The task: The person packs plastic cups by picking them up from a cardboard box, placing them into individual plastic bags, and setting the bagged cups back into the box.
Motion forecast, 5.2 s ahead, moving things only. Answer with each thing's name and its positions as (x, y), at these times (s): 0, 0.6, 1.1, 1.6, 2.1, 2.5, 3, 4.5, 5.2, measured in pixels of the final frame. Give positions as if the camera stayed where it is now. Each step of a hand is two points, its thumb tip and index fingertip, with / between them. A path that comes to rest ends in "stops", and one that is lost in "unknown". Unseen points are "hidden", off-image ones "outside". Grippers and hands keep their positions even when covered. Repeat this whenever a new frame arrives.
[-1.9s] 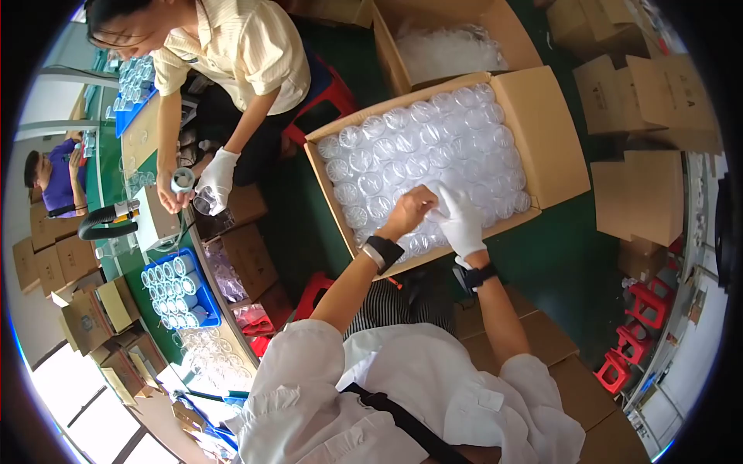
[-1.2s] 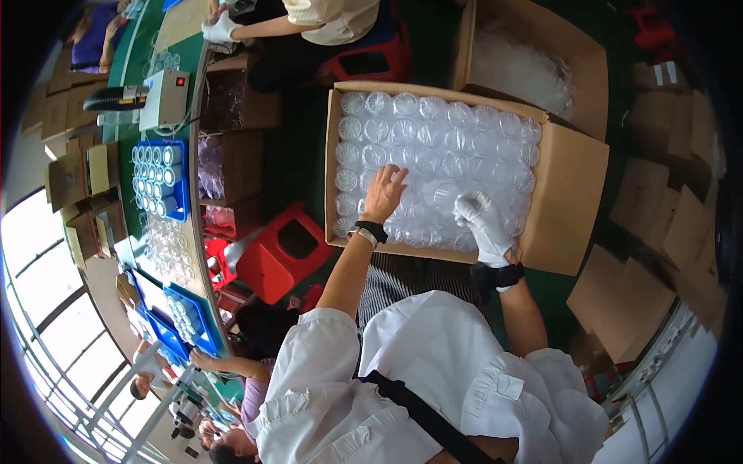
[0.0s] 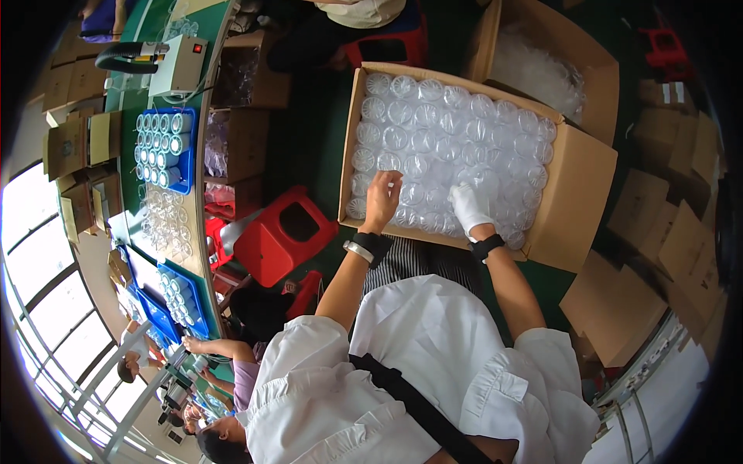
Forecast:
bunch of clear plastic bags: (464, 191) (469, 201) (464, 208) (495, 212) (458, 194) (460, 194) (451, 189) (456, 181) (446, 173)
clear plastic cup: hidden hidden hidden (427, 170) (436, 187) (419, 181) hidden hidden hidden
left hand: (398, 182)/(398, 174) (422, 179)/(424, 155) (418, 191)/(416, 162) (436, 184)/(421, 147) (431, 204)/(427, 176) (414, 182)/(411, 175) (412, 165)/(413, 145) (443, 176)/(447, 169) (395, 149)/(396, 129)
right hand: (450, 197)/(450, 193) (467, 223)/(471, 223) (470, 214)/(472, 217) (506, 210)/(507, 205) (450, 180)/(450, 179) (456, 186)/(457, 180) (457, 195)/(459, 185) (445, 184)/(448, 174) (451, 186)/(455, 181)

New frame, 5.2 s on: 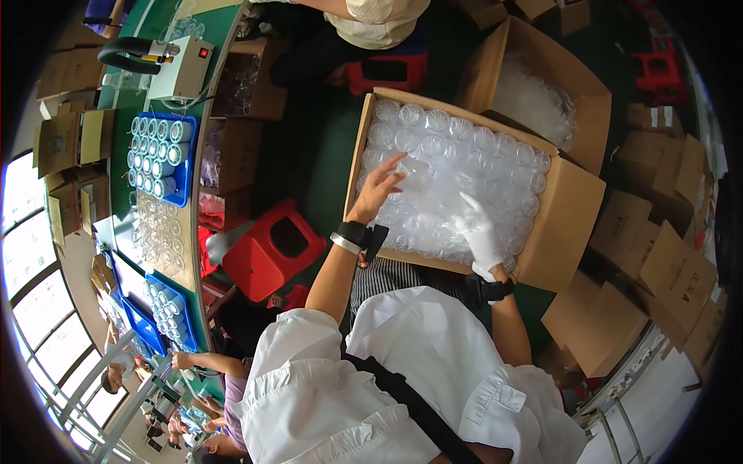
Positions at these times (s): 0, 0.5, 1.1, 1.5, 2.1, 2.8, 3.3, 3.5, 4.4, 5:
bunch of clear plastic bags: (450, 203) (428, 203) (432, 196) (442, 200) (484, 226) (435, 192) (471, 197) (482, 180) (440, 186) (454, 186)
left hand: (404, 177)/(404, 157) (413, 178)/(410, 168) (414, 175)/(415, 171) (434, 188)/(440, 183) (407, 147)/(412, 144) (391, 152)/(391, 137) (387, 146)/(393, 130) (394, 146)/(397, 131) (417, 172)/(423, 160) (386, 123)/(388, 119)
right hand: (455, 216)/(459, 210) (423, 204)/(425, 195) (437, 200)/(437, 177) (442, 209)/(442, 186) (481, 234)/(485, 228) (428, 189)/(423, 178) (473, 211)/(478, 198) (477, 212)/(482, 200) (435, 182)/(431, 172) (453, 201)/(447, 187)

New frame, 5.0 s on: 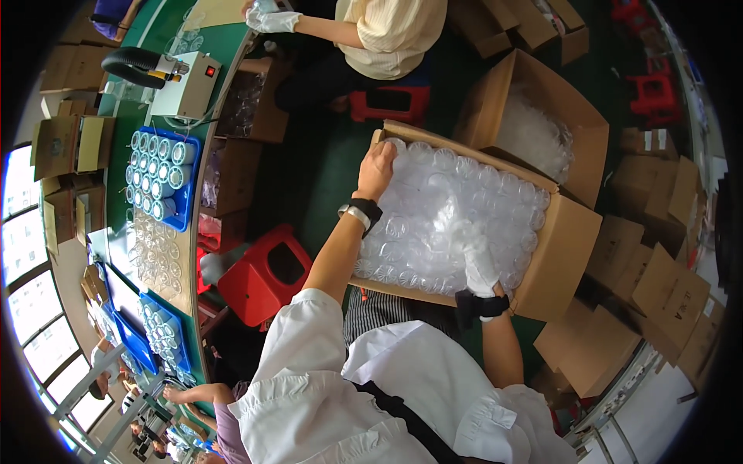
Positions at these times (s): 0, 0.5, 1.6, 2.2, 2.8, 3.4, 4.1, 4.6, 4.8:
bunch of clear plastic bags: (459, 226) (421, 190) (411, 228) (408, 220) (412, 202) (467, 211) (415, 225) (493, 255) (482, 259)
clear plastic cup: (394, 148) (382, 177) (393, 216) hidden hidden hidden hidden hidden hidden
left hand: (393, 160)/(395, 156) (377, 184)/(379, 175) (383, 208)/(394, 199) (379, 201)/(381, 203) (399, 190)/(398, 181) (368, 214)/(369, 207) (379, 238)/(380, 227) (398, 228)/(406, 210) (404, 223)/(410, 207)
right hand: (458, 240)/(452, 227) (419, 183)/(412, 174) (412, 229)/(407, 217) (417, 223)/(413, 212) (410, 196)/(406, 185) (463, 212)/(461, 202) (424, 217)/(420, 208) (504, 260)/(506, 250) (493, 269)/(495, 259)

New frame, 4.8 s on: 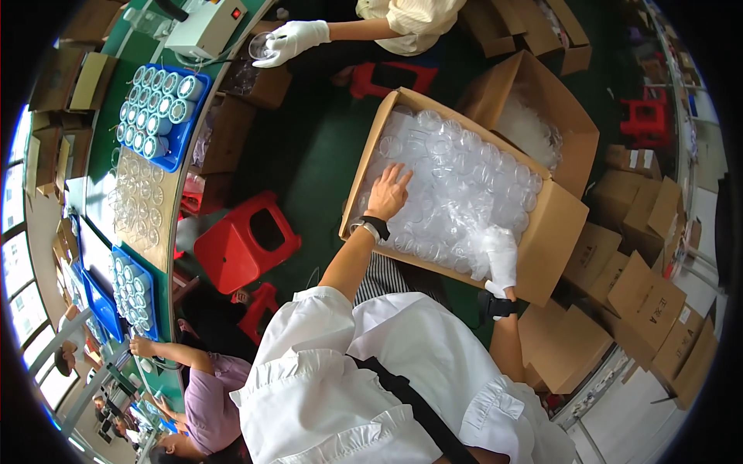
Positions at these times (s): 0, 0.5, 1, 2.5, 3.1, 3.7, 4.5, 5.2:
bunch of clear plastic bags: (478, 230) (461, 227) (446, 186) (430, 242) (456, 261) (424, 241) (429, 246) (399, 225)
left hand: (404, 188)/(412, 172) (394, 171)/(395, 165) (391, 196)/(386, 178) (417, 220)/(420, 215) (388, 214)/(397, 204) (403, 221)/(405, 217) (359, 200)/(358, 192) (358, 208)/(359, 193)
right hand: (488, 240)/(491, 230) (457, 226)/(457, 210) (463, 188)/(460, 171) (431, 226)/(431, 215) (441, 236)/(439, 225) (432, 227)/(425, 207) (430, 230)/(426, 220) (417, 213)/(413, 200)

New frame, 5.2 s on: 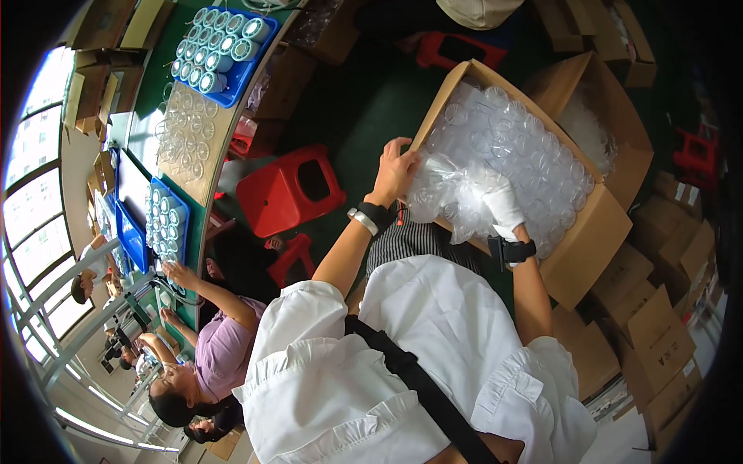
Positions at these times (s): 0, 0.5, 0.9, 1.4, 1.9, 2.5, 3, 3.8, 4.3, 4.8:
bunch of clear plastic bags: (453, 195) (488, 216) (511, 236) (496, 239) (482, 226) (483, 226) (452, 203) (514, 252) (484, 207) (485, 167)
left hand: (415, 170)/(419, 156) (412, 193)/(414, 174) (421, 189)/(422, 177) (428, 185)/(430, 186) (437, 167)/(439, 166) (435, 152)/(434, 150) (437, 153)/(436, 153) (444, 137)/(438, 136) (480, 158)/(478, 153) (383, 293)/(378, 288)
right hand: (473, 187)/(471, 173) (498, 202)/(497, 195) (506, 209)/(506, 203) (492, 191)/(492, 186) (485, 213)/(488, 206) (489, 211)/(490, 203) (451, 203)/(449, 198) (518, 240)/(518, 235) (487, 180)/(486, 162) (490, 153)/(483, 146)

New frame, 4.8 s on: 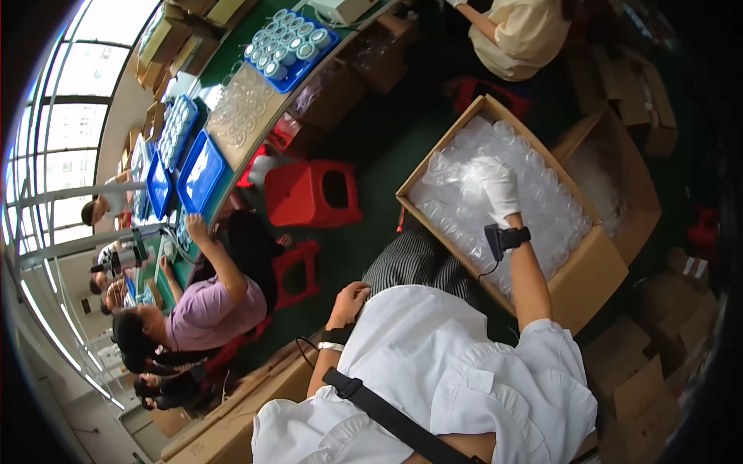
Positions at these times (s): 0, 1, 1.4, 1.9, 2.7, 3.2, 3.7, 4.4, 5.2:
bunch of clear plastic bags: (476, 180) (480, 269) (430, 238) (415, 220) (442, 238) (423, 224) (454, 252) (477, 288) (436, 255)
left hand: (367, 291)/(364, 285) (446, 247)/(452, 240) (428, 205)/(427, 202) (405, 186)/(406, 184) (424, 215)/(434, 208) (405, 210)/(424, 189) (419, 194)/(432, 183) (435, 227)/(446, 223) (425, 201)/(434, 197)
right hand: (481, 167)/(476, 160) (489, 255)/(494, 253) (437, 222)/(439, 210) (422, 207)/(423, 201) (441, 223)/(440, 220) (418, 210)/(417, 201) (477, 252)/(481, 248) (480, 270)/(484, 263) (432, 234)/(433, 228)

